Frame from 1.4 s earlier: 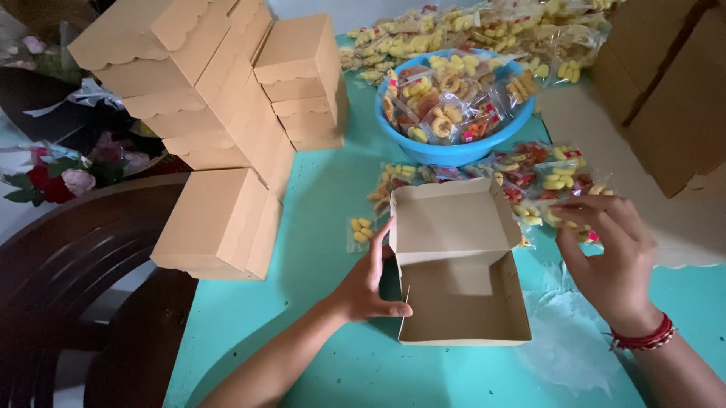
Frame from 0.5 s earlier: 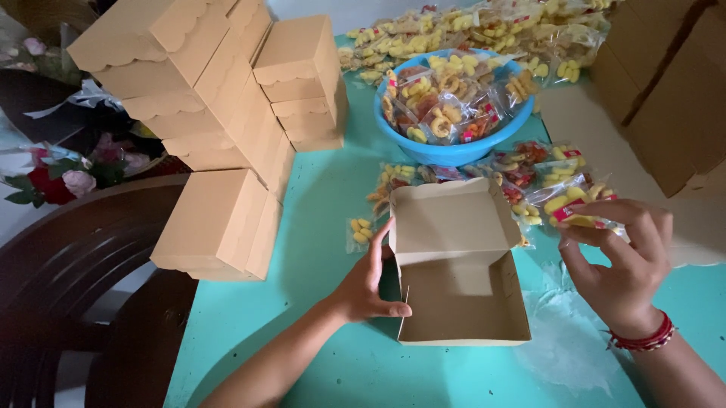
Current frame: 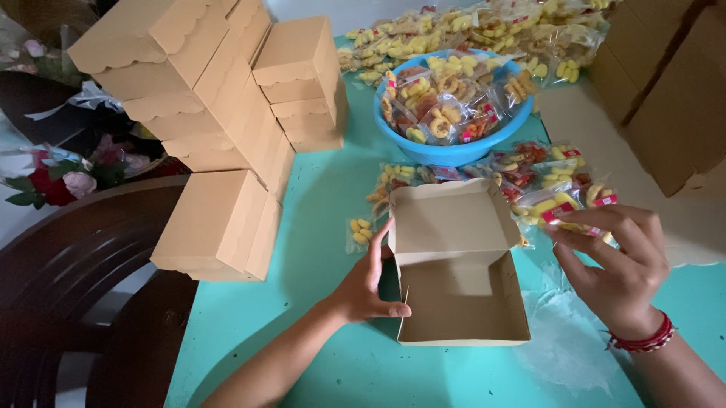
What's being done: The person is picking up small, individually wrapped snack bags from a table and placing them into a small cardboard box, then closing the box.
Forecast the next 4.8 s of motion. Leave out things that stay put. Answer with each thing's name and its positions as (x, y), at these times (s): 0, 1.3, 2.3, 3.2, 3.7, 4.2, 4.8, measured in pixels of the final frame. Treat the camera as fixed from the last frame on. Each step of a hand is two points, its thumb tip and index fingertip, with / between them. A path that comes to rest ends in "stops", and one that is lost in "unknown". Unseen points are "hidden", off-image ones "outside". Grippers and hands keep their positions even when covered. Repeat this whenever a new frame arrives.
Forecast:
clear bag of yellow puffs with red label: (551, 210) (544, 215) (548, 212) (538, 220) (447, 274) (429, 280) (435, 285)
right hand: (554, 221)/(554, 230) (538, 237)/(545, 243) (552, 230)/(555, 233) (547, 236)/(556, 233) (458, 298)/(461, 294) (440, 295)/(448, 298) (444, 314)/(442, 315)

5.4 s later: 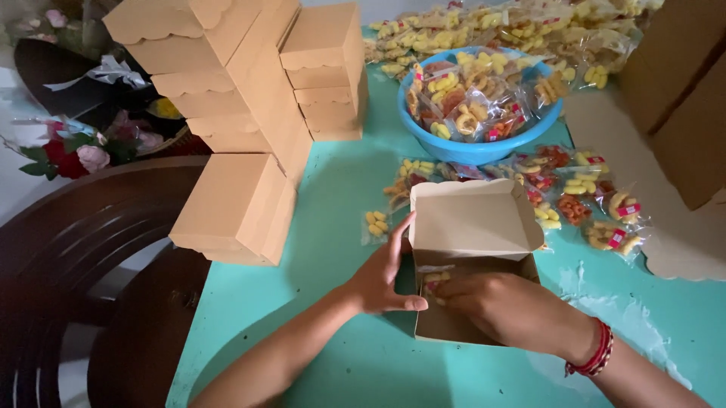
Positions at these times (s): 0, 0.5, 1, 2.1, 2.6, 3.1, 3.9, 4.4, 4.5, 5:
right hand: (458, 314)/(432, 307) (452, 309)/(427, 303) (455, 307)/(435, 296) (457, 316)/(443, 302) (453, 305)/(439, 298) (455, 305)/(441, 300) (456, 310)/(438, 298) (455, 308)/(430, 294) (455, 307)/(433, 294) (563, 232)/(564, 218)

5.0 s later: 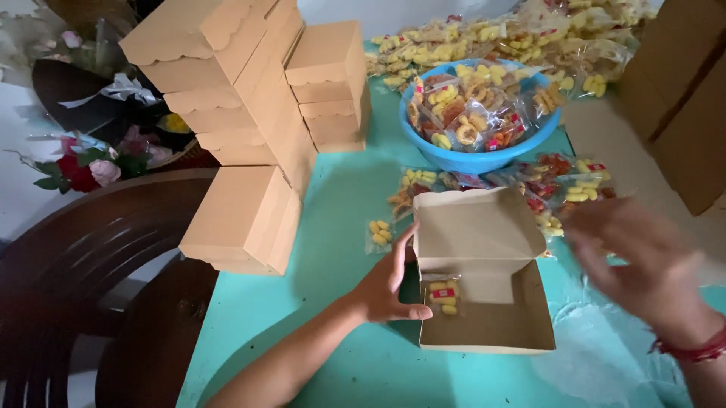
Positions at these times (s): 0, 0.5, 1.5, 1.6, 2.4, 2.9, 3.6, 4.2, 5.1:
clear bag of tan ring snacks: (631, 215) (631, 215) (630, 227) (631, 227) (641, 212) (633, 204) (626, 207) (624, 204) (611, 202)
right hand: (567, 238)/(568, 224) (597, 231)/(612, 189) (616, 230)/(607, 200) (612, 231)/(613, 200) (633, 199)/(624, 192) (611, 213)/(636, 173) (604, 218)/(631, 174) (611, 210)/(621, 182) (589, 225)/(632, 169)

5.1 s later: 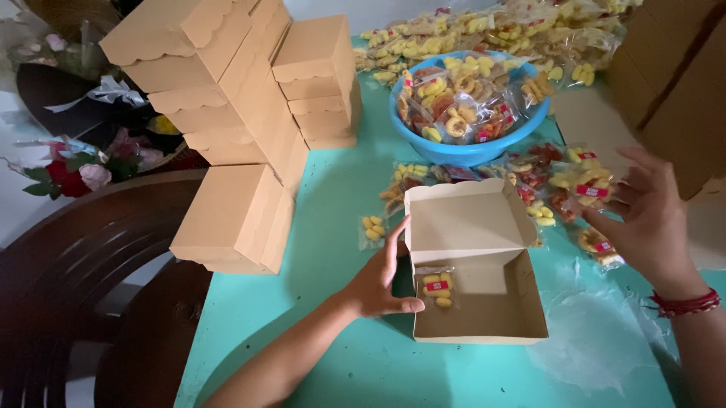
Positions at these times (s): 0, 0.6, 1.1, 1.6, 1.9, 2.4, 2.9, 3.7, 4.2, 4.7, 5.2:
clear bag of tan ring snacks: (592, 186) (596, 180) (603, 175) (603, 174) (602, 174) (601, 174) (591, 181) (481, 273) (467, 293) (470, 308) (465, 303)
right hand: (577, 212)/(617, 154) (598, 199)/(605, 173) (616, 189)/(619, 163) (615, 183)/(619, 172) (617, 182)/(619, 170) (615, 184)/(617, 171) (604, 191)/(609, 179) (502, 281)/(515, 263) (477, 306)/(471, 297) (480, 310)/(462, 283) (471, 320)/(468, 313)

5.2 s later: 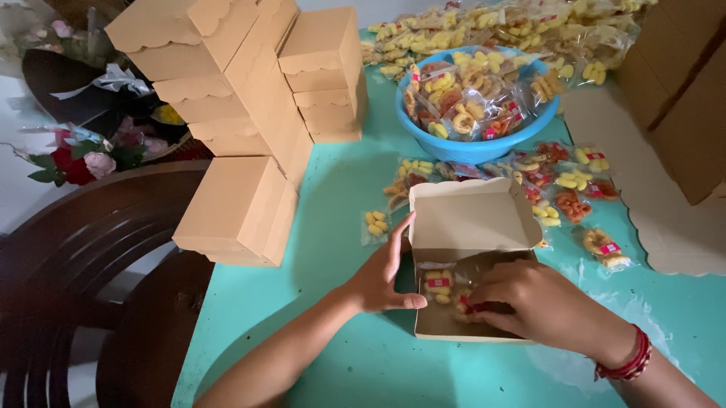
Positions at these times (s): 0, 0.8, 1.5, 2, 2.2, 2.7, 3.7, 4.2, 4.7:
clear bag of tan ring snacks: (466, 303) (465, 293) (460, 285) stops
clear bag of red-orange snacks: (601, 189) (601, 189) (601, 189) (601, 189) (601, 189) (601, 189) (603, 211) (608, 201) (595, 206)
right hand: (472, 320)/(469, 313) (480, 314)/(460, 289) (486, 311)/(457, 273) (479, 310)/(457, 275) (472, 304)/(464, 284) (616, 194)/(610, 176) (592, 218)/(604, 179) (595, 206)/(615, 192) (581, 210)/(592, 204)

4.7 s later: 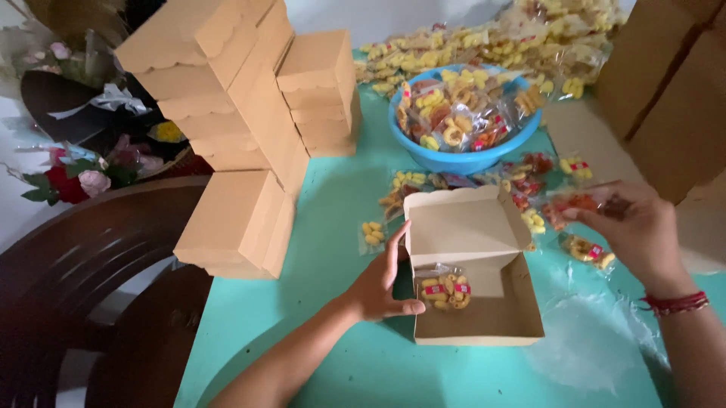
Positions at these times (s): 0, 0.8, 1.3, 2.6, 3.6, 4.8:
clear bag of red-orange snacks: (576, 206) (576, 209) (563, 211) (566, 205) (492, 266) (486, 292)
right hand: (566, 213)/(576, 208) (568, 219)/(571, 212) (558, 218)/(565, 189) (569, 214)/(594, 204) (497, 279)/(517, 271) (486, 309)/(477, 287)

